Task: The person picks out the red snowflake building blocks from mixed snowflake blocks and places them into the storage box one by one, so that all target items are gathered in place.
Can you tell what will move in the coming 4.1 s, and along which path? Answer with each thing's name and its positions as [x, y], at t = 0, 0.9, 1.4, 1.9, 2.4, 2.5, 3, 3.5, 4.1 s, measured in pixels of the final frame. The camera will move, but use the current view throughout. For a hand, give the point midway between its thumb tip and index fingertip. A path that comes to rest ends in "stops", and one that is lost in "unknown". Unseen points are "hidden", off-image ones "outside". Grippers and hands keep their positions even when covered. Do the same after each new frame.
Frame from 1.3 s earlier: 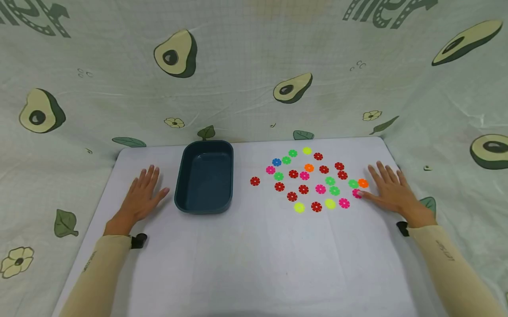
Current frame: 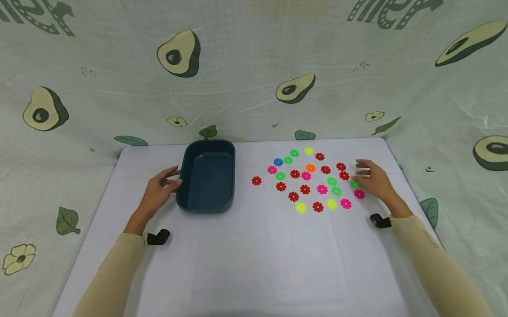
red snowflake block: [344, 175] [344, 175] [343, 174] [342, 174] [336, 171] [332, 170] [304, 165] [282, 166] [260, 165]
right hand: [358, 170] [352, 172] [348, 174] [347, 174] [342, 170] [337, 168] [308, 164] [285, 165] [263, 164]

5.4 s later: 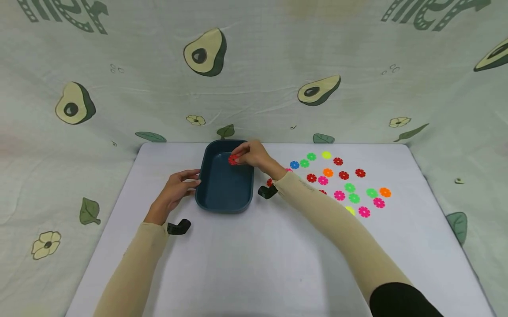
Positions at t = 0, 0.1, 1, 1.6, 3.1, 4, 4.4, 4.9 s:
red snowflake block: [234, 159] [231, 160] [221, 159] stops
right hand: [235, 158] [231, 158] [222, 158] [222, 159] [251, 171] [279, 180] [276, 181] [272, 181]

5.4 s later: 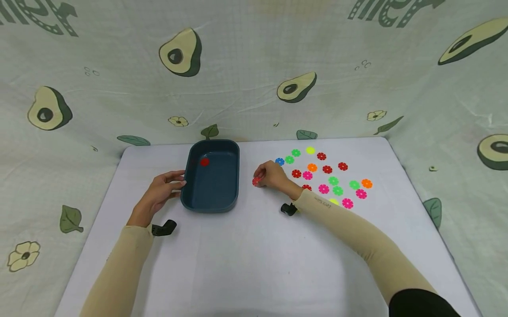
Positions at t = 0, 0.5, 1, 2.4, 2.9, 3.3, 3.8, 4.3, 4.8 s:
red snowflake block: [257, 181] [259, 184] [261, 188] [233, 170] [221, 166] [213, 166] [205, 167] [203, 168] [203, 170]
right hand: [256, 182] [261, 184] [264, 187] [234, 170] [221, 166] [213, 165] [205, 167] stops

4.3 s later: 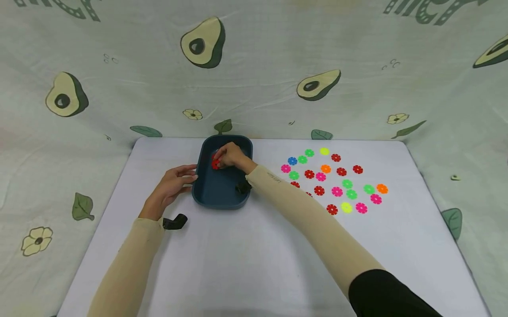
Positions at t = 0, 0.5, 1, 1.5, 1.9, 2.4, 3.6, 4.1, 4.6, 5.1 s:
right hand: [216, 163] [216, 164] [217, 162] [218, 159] [228, 163] [255, 172] [296, 182] [299, 185] [297, 186] [294, 188]

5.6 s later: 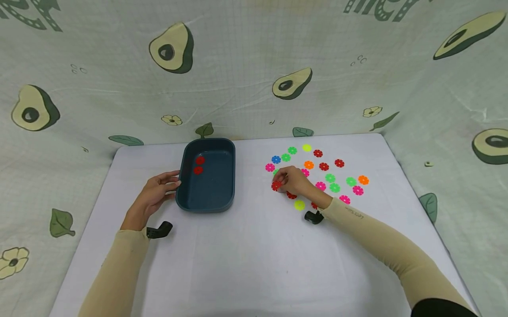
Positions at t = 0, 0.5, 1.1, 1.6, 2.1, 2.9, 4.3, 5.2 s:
red snowflake block: [276, 185] [274, 183] [270, 178] [265, 176] [255, 172] [233, 170] [195, 171] [194, 177]
right hand: [277, 187] [275, 184] [273, 179] [267, 176] [256, 172] [232, 170] [193, 171] [194, 177]

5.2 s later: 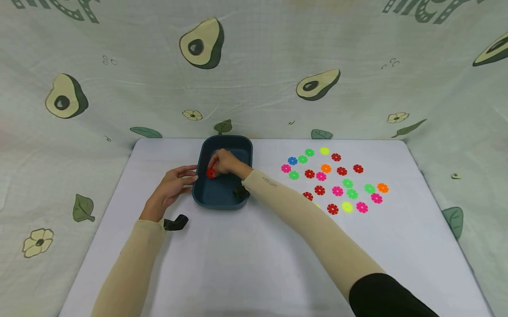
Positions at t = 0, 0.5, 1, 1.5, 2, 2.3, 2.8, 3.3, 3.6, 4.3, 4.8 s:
right hand: [211, 173] [213, 173] [213, 171] [221, 168] [241, 173] [258, 178] [289, 183] [309, 189] [314, 192] [309, 197] [307, 198]

